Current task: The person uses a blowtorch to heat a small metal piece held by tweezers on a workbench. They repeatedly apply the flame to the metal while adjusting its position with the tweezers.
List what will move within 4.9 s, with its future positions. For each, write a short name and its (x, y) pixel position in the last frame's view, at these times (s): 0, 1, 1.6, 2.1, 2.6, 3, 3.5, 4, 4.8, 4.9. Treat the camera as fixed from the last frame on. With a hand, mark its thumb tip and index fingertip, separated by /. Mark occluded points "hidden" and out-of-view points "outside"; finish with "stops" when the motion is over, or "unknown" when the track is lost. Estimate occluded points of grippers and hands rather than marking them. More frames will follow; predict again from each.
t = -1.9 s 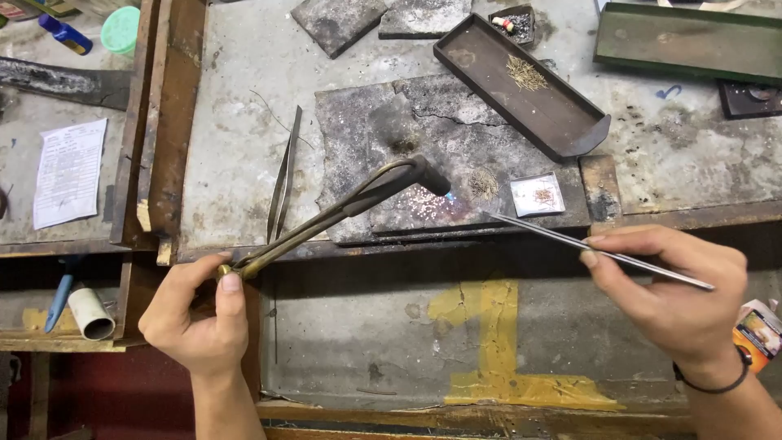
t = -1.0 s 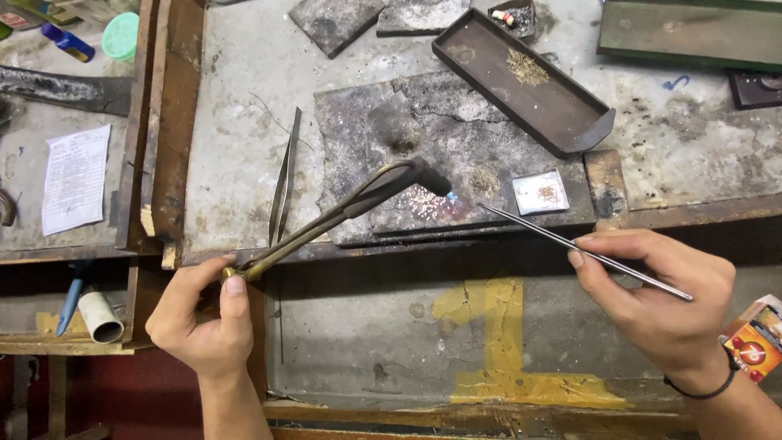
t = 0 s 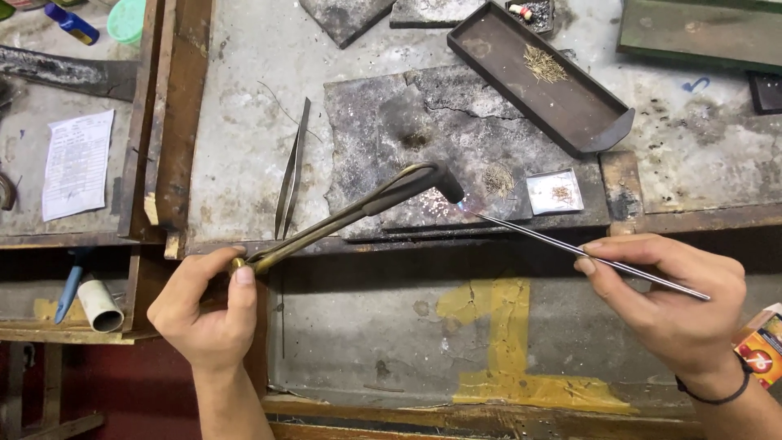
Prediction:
brass blowtorch: (349, 214) (356, 214) (357, 214) (352, 212) (337, 204) (338, 206) (338, 209) (347, 207) stops
long shiny steel tweezers: (594, 255) (597, 258) (596, 259) (589, 258) (590, 258) (680, 239) (691, 240) (637, 248) (644, 229) (642, 225)
right hand: (585, 257)/(595, 252) (589, 253)/(601, 249) (588, 254)/(598, 248) (577, 254)/(591, 251) (579, 255)/(591, 252) (673, 242)/(687, 234) (678, 239)/(691, 227) (623, 244)/(646, 239) (633, 226)/(658, 219) (630, 224)/(655, 219)

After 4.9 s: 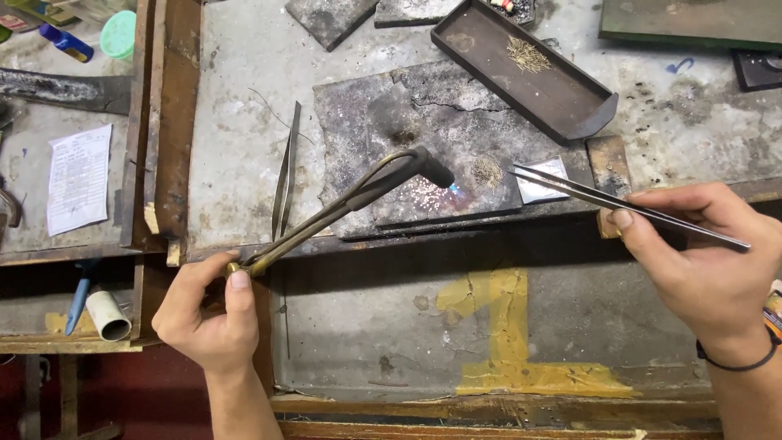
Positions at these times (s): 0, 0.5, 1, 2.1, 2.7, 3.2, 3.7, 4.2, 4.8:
brass blowtorch: (338, 207) (339, 207) (340, 207) (337, 207) (340, 200) (340, 200) (354, 202) stops
long shiny steel tweezers: (629, 208) (631, 215) (628, 218) (631, 223) (579, 236) (582, 232) (577, 227) (577, 229) (583, 231)
left hand: (236, 270)/(233, 257) (236, 269)/(234, 257) (238, 269)/(235, 257) (236, 270)/(233, 257) (240, 266)/(236, 253) (241, 265)/(238, 251) (255, 261)/(253, 247) stops
right hand: (618, 208)/(642, 201) (616, 213)/(638, 207) (614, 215)/(634, 209) (620, 219)/(638, 211) (574, 237)/(586, 233) (580, 233)/(590, 230) (576, 229)/(586, 226) (575, 232)/(588, 228) (579, 231)/(592, 229)

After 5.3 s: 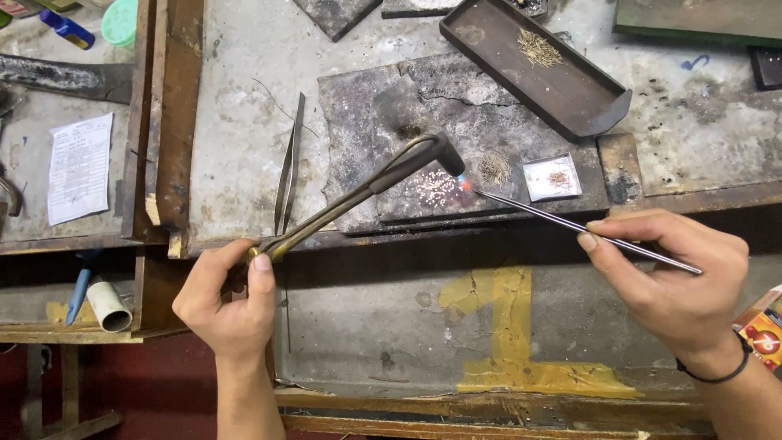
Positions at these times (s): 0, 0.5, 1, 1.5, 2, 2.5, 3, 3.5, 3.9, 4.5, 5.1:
brass blowtorch: (359, 194) (354, 193) (358, 195) (332, 187) (337, 192) stops
long shiny steel tweezers: (588, 231) (579, 229) (578, 229) (676, 219) (685, 213) (634, 227) (639, 228) (623, 233) stops
left hand: (259, 253)/(255, 241) (253, 256)/(250, 243) (255, 255)/(252, 243) (233, 259)/(232, 246) (238, 261)/(234, 247) (239, 261)/(236, 248) stops
right hand: (586, 231)/(597, 230) (577, 231)/(589, 227) (575, 231)/(588, 229) (674, 217)/(691, 215) (679, 209)/(689, 206) (626, 222)/(641, 217) (636, 225)/(650, 219) (617, 230)/(629, 228) (617, 231)/(629, 227) (616, 232)/(628, 228) (613, 234)/(626, 233)

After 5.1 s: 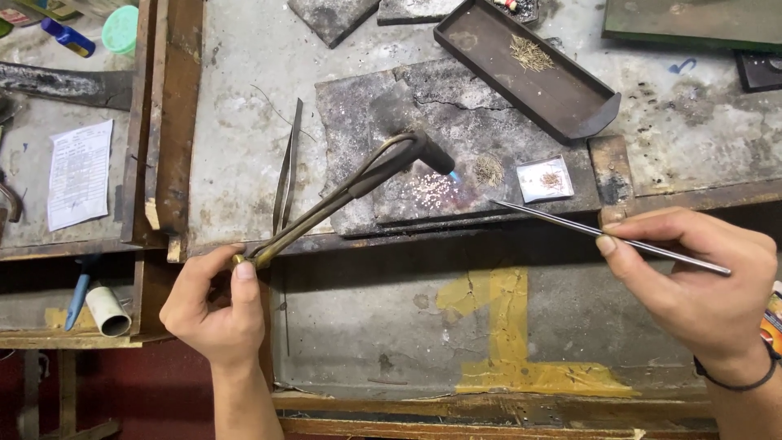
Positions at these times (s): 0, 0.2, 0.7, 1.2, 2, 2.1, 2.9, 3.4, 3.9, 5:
brass blowtorch: (340, 197) (341, 196) (342, 196) (342, 195) (340, 198) (339, 199) (346, 216) (345, 209) (346, 204) (343, 200)
long shiny steel tweezers: (610, 236) (605, 244) (593, 263) (591, 262) (612, 252) (619, 251) (580, 271) (581, 264) (560, 270) (626, 203)
right hand: (604, 234)/(616, 232) (600, 237)/(608, 241) (588, 259)/(593, 256) (587, 268)/(593, 259) (610, 250)/(599, 231) (624, 251)/(601, 232) (586, 278)/(589, 269) (584, 273)/(589, 259) (568, 286)/(564, 280) (623, 205)/(625, 198)

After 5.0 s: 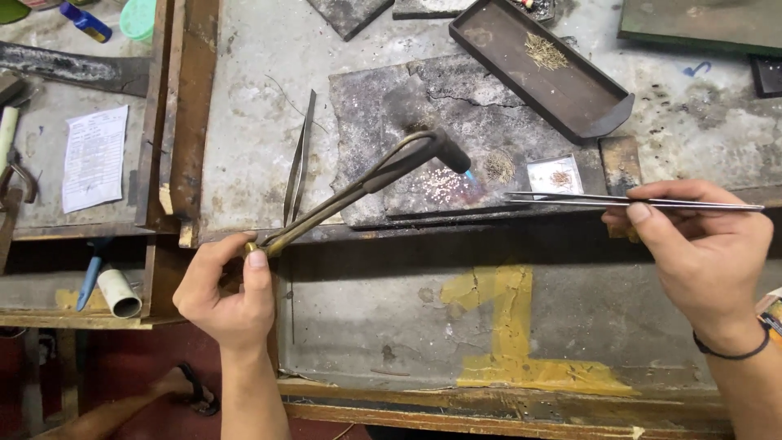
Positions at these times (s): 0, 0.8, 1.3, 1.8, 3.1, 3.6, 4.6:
long shiny steel tweezers: (633, 202) (623, 202) (618, 211) (595, 207) (578, 210) stops
right hand: (630, 204)/(632, 197) (619, 203)/(620, 196) (616, 214)/(618, 208) (594, 212)/(601, 204) (579, 214)/(580, 208) stops

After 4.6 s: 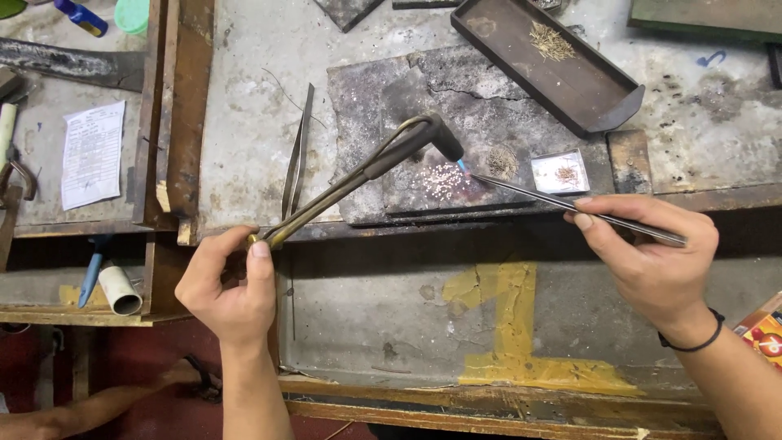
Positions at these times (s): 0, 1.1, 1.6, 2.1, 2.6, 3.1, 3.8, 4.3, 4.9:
brass blowtorch: (357, 178) (336, 177) (336, 179) (340, 183) (349, 187) (353, 183) (358, 183) stops
long shiny steel tweezers: (579, 209) (591, 194) (713, 195) (649, 204) (627, 198) (624, 205) (591, 208) stops
left hand: (255, 241)/(253, 229) (234, 250)/(231, 236) (236, 250)/(234, 235) (237, 250)/(235, 236) (243, 251)/(241, 237) (248, 247)/(244, 235) (255, 244)/(252, 234) stops
right hand: (580, 213)/(582, 204) (591, 198)/(593, 190) (710, 188)/(714, 186) (650, 209)/(641, 195) (621, 200)/(621, 195) (617, 208)/(623, 200) (584, 210)/(589, 204) stops

